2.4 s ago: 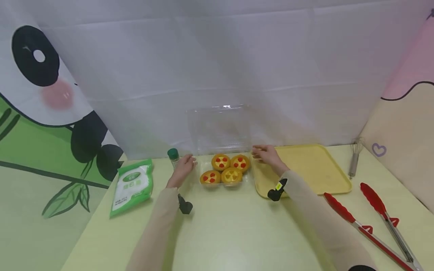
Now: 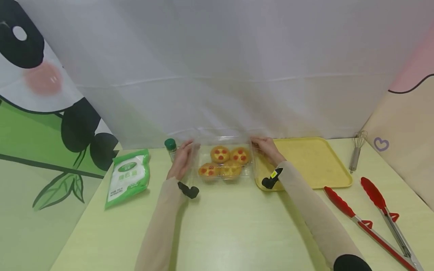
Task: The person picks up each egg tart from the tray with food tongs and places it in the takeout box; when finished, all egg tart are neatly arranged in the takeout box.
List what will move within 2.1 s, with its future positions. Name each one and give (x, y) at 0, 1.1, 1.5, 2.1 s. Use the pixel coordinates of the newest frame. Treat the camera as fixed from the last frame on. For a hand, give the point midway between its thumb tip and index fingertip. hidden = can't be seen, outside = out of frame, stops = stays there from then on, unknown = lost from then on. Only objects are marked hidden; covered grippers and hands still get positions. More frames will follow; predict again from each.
left hand: (188, 142) (184, 163) (184, 171) (184, 169)
right hand: (245, 138) (248, 158) (246, 175) (247, 172)

